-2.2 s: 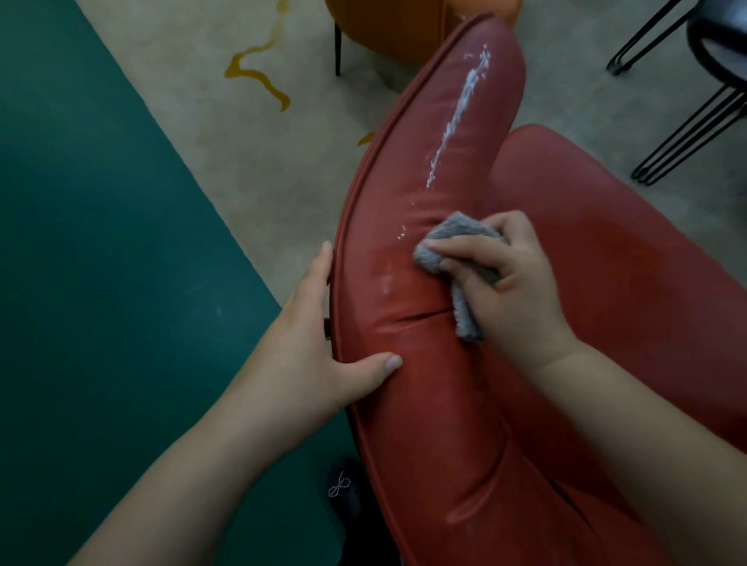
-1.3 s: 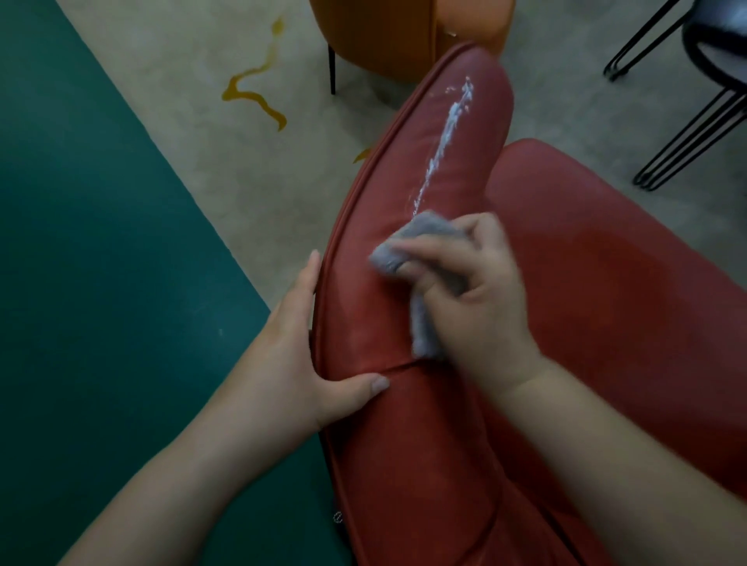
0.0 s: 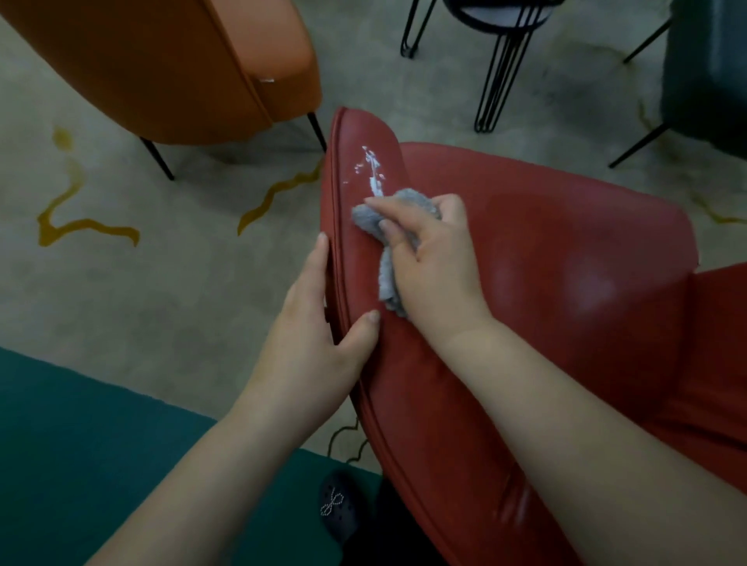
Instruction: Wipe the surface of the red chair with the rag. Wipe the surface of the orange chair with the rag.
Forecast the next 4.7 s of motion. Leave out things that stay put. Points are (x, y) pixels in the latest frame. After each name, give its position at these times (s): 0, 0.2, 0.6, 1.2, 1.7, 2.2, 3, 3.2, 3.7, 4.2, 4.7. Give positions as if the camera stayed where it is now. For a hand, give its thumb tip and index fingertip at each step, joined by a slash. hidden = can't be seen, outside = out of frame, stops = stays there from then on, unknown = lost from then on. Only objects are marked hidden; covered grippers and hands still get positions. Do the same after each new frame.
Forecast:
small gray rag: (392, 233) (411, 213) (393, 167) (384, 166) (381, 155) (363, 151) (414, 205) (409, 180) (474, 286) (372, 198) (112, 88)
left hand: (383, 311)/(331, 223) (381, 288)/(325, 209) (355, 211)/(321, 158) (387, 233)/(320, 154) (390, 262)/(321, 162) (389, 265)/(331, 161) (391, 257)/(350, 160) (399, 257)/(358, 167) (389, 258)/(323, 173) (155, 247)/(146, 156) outside
right hand: (384, 221)/(368, 197) (415, 179)/(405, 150) (388, 146)/(385, 122) (376, 156)/(373, 129) (364, 146)/(353, 125) (340, 149)/(332, 139) (404, 196)/(398, 166) (406, 165)/(400, 143) (458, 264)/(447, 233) (360, 148)/(362, 125) outside

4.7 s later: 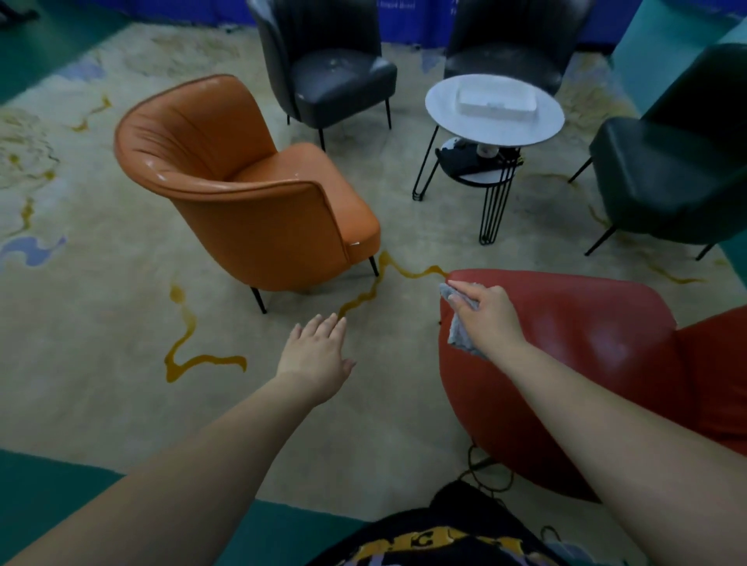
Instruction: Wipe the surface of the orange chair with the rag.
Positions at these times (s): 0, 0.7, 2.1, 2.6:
small gray rag: (460, 317) (444, 214) (352, 86) (304, 95)
left hand: (355, 351)/(342, 308) (355, 239)/(345, 211) (304, 122)/(276, 108) (274, 139)/(243, 129)
right hand: (452, 293)/(447, 281) (439, 197)/(435, 194) (345, 79)/(340, 79) (295, 91)/(288, 92)

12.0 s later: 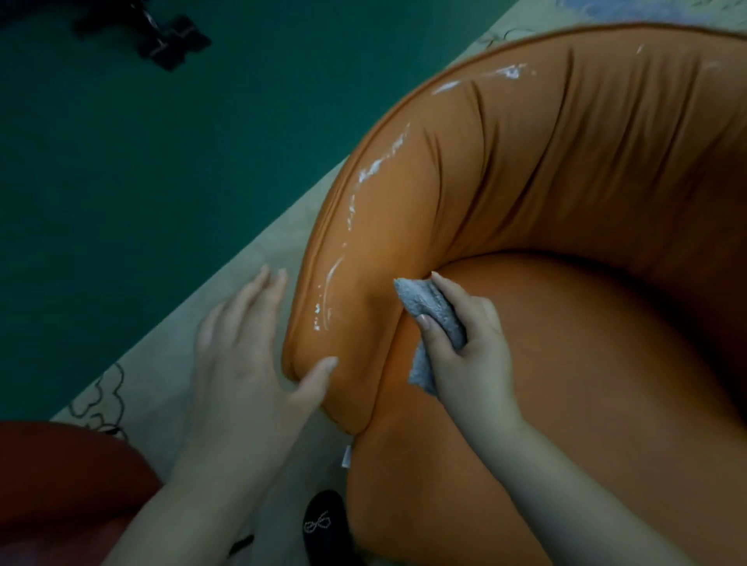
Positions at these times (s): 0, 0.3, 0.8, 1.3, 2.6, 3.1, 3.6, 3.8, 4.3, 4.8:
small gray rag: (428, 323) (329, 306) (378, 309) (340, 265) (407, 204) (392, 182) (376, 160) (363, 206) (384, 193) (422, 109)
left hand: (337, 359)/(283, 267) (333, 379)/(313, 293) (318, 377)/(298, 270) (333, 342)/(314, 244) (355, 263)/(333, 162) (342, 256)/(354, 172) (333, 248)/(357, 156) (309, 220)/(348, 142) (330, 193)/(366, 126) (374, 180)/(391, 107)
right hand: (423, 317)/(432, 272) (326, 311)/(329, 263) (384, 311)/(392, 267) (345, 271)/(346, 226) (407, 202)/(417, 168) unknown

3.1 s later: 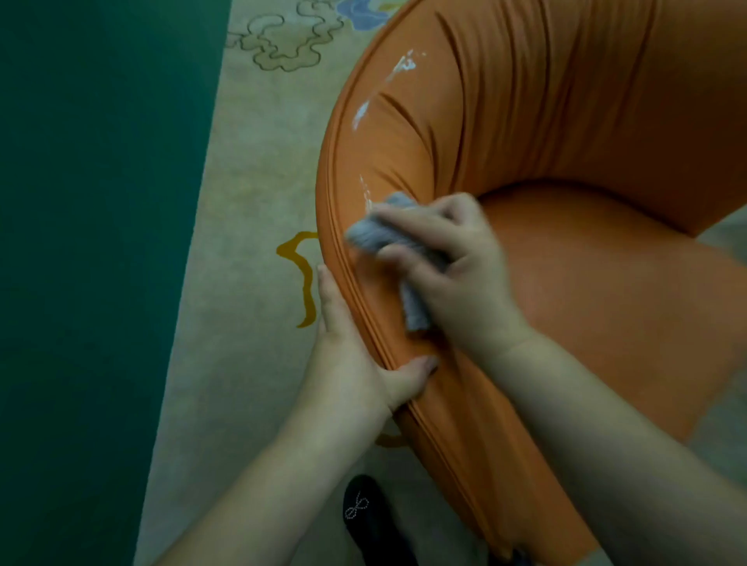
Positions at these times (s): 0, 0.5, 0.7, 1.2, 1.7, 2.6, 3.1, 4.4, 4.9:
small gray rag: (404, 253) (373, 243) (414, 305) (416, 273) (373, 154) (427, 208) (371, 128) (435, 48) (444, 41)
left hand: (413, 369)/(340, 269) (431, 379)/(339, 251) (410, 382)/(318, 244) (406, 331)/(325, 212) (395, 267)/(321, 171) (372, 222)/(321, 122) (361, 205)/(332, 96) (390, 82)/(387, 21) (408, 58)/outside

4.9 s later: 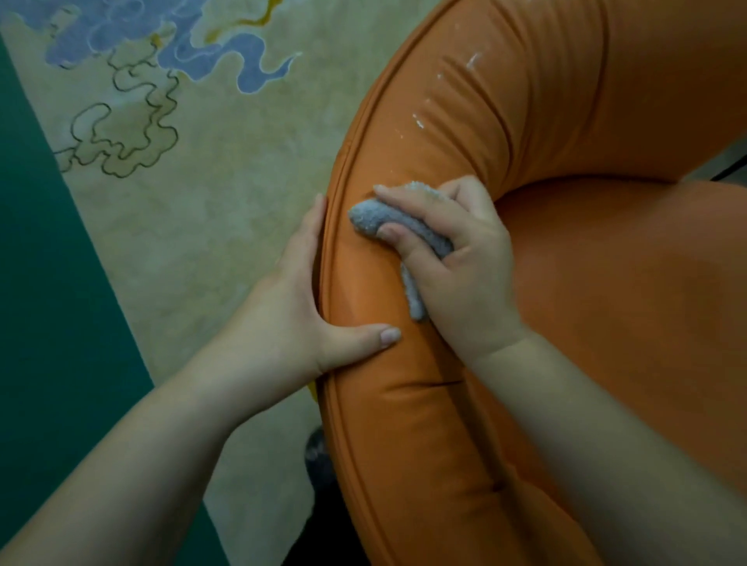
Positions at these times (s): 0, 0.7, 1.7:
small gray rag: (405, 233) (430, 199) (451, 96)
left hand: (402, 341)/(326, 180) (364, 239)/(368, 86) (407, 146)/(400, 27)
right hand: (388, 226)/(391, 186) (415, 196)/(417, 157) (441, 83)/(451, 50)

